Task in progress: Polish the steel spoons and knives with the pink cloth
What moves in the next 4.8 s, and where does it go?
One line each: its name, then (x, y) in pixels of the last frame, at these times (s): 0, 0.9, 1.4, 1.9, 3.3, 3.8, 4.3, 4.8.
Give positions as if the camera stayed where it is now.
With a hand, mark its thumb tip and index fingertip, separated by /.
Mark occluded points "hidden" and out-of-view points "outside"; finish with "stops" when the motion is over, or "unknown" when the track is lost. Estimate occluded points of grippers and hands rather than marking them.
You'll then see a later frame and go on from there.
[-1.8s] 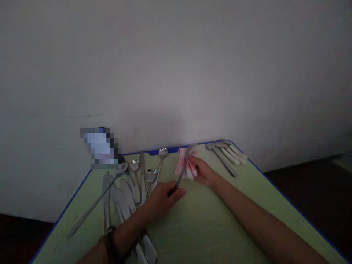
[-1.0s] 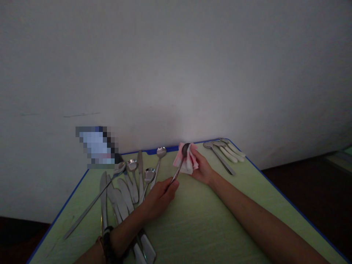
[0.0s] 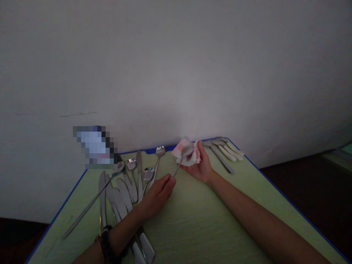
pink and white cloth: (186, 153) (181, 159) (183, 160) (183, 167) hidden (177, 162) (173, 161) (177, 156)
left hand: (175, 177)/(170, 190) (176, 178)/(171, 188) (178, 180)/(172, 190) (179, 183)/(174, 191) (175, 177)/(173, 188) (174, 176)/(171, 187) unknown
right hand: (197, 140)/(184, 148) (186, 148)/(182, 154) (201, 140)/(182, 149) (189, 150)/(177, 157) unknown

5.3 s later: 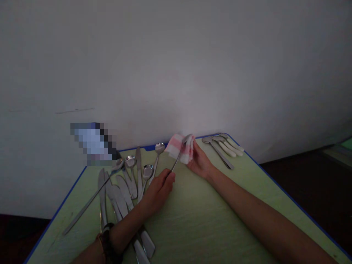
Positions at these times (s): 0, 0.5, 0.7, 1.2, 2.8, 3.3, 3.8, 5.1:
pink and white cloth: (180, 149) (180, 148) (184, 145) (183, 149) (176, 157) (176, 155) (176, 158) (177, 160)
right hand: (190, 138)/(181, 141) (192, 137)/(184, 139) (195, 135)/(187, 136) (191, 139)/(184, 142) (183, 147)/(180, 152) (183, 145)/(180, 149) (181, 149)/(179, 153) (179, 150)/(178, 154)

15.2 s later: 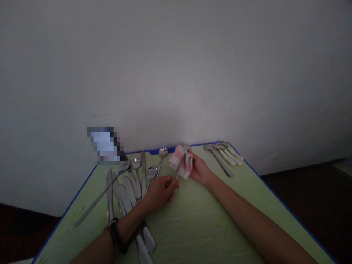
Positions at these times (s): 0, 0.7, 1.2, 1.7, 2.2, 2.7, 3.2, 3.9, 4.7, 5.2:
steel spoon: (181, 163) (181, 167) (182, 164) (180, 166) (178, 162) (175, 163) (172, 166) (177, 163) (178, 167) (178, 167)
pink and white cloth: (181, 161) (179, 167) (189, 157) (183, 161) (181, 163) (191, 150) (178, 153) (182, 150) (179, 153) (178, 154)
left hand: (179, 181)/(177, 190) (175, 177)/(173, 187) (172, 174)/(172, 184) (176, 175)/(177, 181) (172, 170)/(174, 171) (171, 170)/(174, 166) (171, 171)/(175, 167) (172, 172)/(176, 167) (176, 175)/(179, 172) (176, 177)/(180, 173)
right hand: (187, 150)/(184, 155) (186, 162)/(184, 159) (198, 147)/(195, 149) (187, 152)/(186, 154) (182, 158)/(183, 156) (193, 150)/(190, 146) (178, 162)/(174, 149) (186, 153)/(180, 146) (184, 154)/(179, 148) (184, 155)/(178, 149)

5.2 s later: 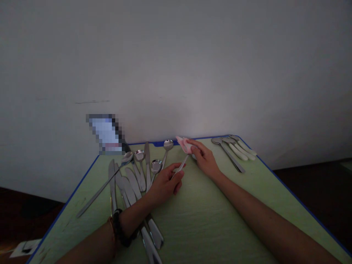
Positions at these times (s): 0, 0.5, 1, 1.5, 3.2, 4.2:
left hand: (185, 170)/(187, 166) (185, 171)/(187, 167) (185, 172)/(187, 167) (186, 172)/(187, 167) (184, 171)/(189, 164) (179, 165)/(181, 165)
right hand: (192, 147)/(186, 140) (192, 147)/(185, 141) (192, 147)/(185, 141) (192, 147)/(185, 141) (200, 141)/(191, 139) (201, 140)/(191, 140)

